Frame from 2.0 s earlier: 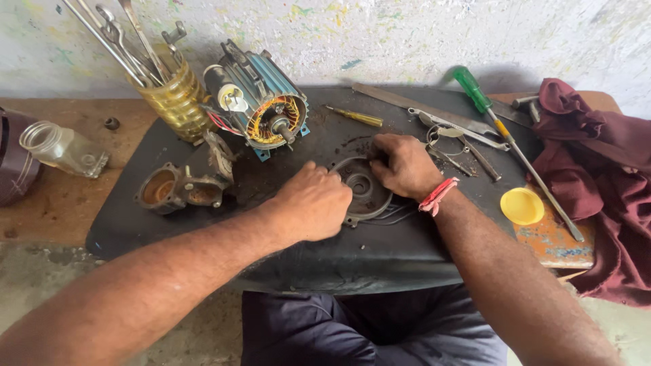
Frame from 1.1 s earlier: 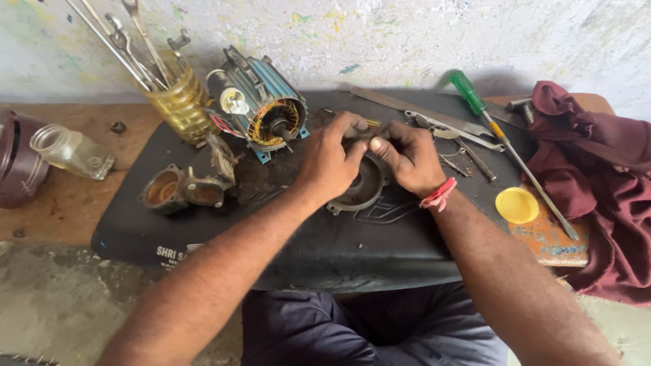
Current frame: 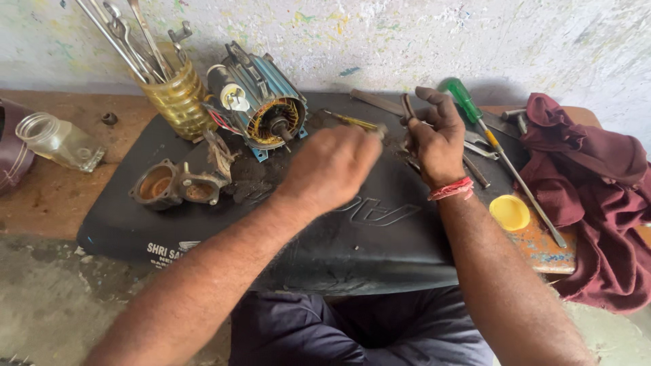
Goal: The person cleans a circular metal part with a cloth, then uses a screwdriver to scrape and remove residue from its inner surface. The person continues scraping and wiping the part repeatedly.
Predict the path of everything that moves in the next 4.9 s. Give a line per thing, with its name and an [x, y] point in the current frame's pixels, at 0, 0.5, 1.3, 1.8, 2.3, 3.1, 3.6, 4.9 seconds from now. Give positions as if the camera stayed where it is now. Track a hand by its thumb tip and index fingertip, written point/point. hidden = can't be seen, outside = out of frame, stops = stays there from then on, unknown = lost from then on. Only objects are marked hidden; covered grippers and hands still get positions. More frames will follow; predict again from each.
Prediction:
round grey metal motor end cover: [364, 142] [350, 133] [359, 131] [356, 131] [361, 132] [350, 130] [357, 128] [347, 133]
small dark piece of abrasive cloth: [408, 108] [408, 128] [373, 145] [349, 155] [359, 160] [345, 154] [354, 150] [344, 154]
left hand: [369, 153]/[368, 141] [347, 136]/[342, 119] [362, 134]/[360, 119] [351, 124]/[352, 120] [353, 123]/[342, 108] [350, 121]/[340, 105] [348, 124]/[346, 111] [345, 126]/[342, 115]
right hand: [412, 125]/[418, 95] [401, 137]/[404, 123] [372, 163]/[374, 153] [344, 171]/[343, 163] [366, 172]/[364, 158] [347, 164]/[346, 155] [348, 165]/[346, 158] [346, 163]/[344, 161]

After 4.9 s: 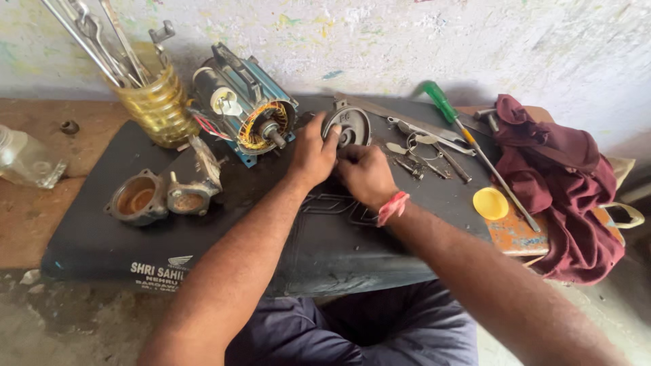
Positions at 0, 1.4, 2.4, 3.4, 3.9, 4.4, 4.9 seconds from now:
round grey metal motor end cover: [346, 133] [357, 133] [378, 144] [371, 135] [364, 147] [382, 137] [375, 137]
small dark piece of abrasive cloth: [344, 155] hidden hidden hidden [387, 148] hidden hidden
left hand: [344, 127]/[339, 116] [349, 124]/[338, 108] [364, 169]/[373, 137] [356, 130]/[350, 117] [372, 143]/[365, 112] [396, 128]/[412, 104] [384, 128]/[406, 102]
right hand: [346, 163]/[343, 161] [382, 150]/[377, 140] [400, 136]/[396, 123] [394, 146]/[397, 144] [397, 158]/[393, 149] [393, 155]/[392, 135] [384, 171]/[380, 157]

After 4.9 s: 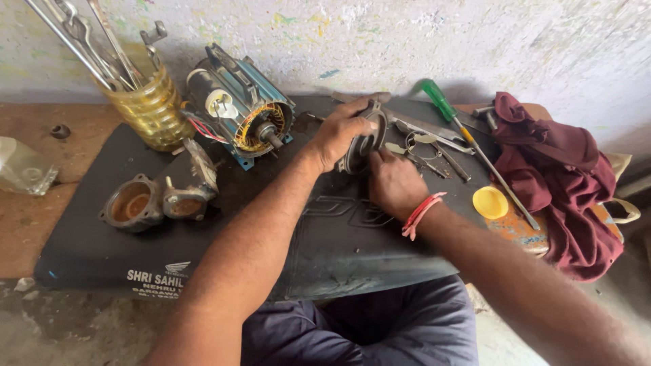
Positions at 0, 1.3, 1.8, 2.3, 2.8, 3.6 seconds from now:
right hand: [373, 173]/[369, 159] [355, 167]/[357, 164] [369, 174]/[365, 161] [377, 177]/[367, 160] [377, 177]/[371, 165] [348, 177]/[352, 175]

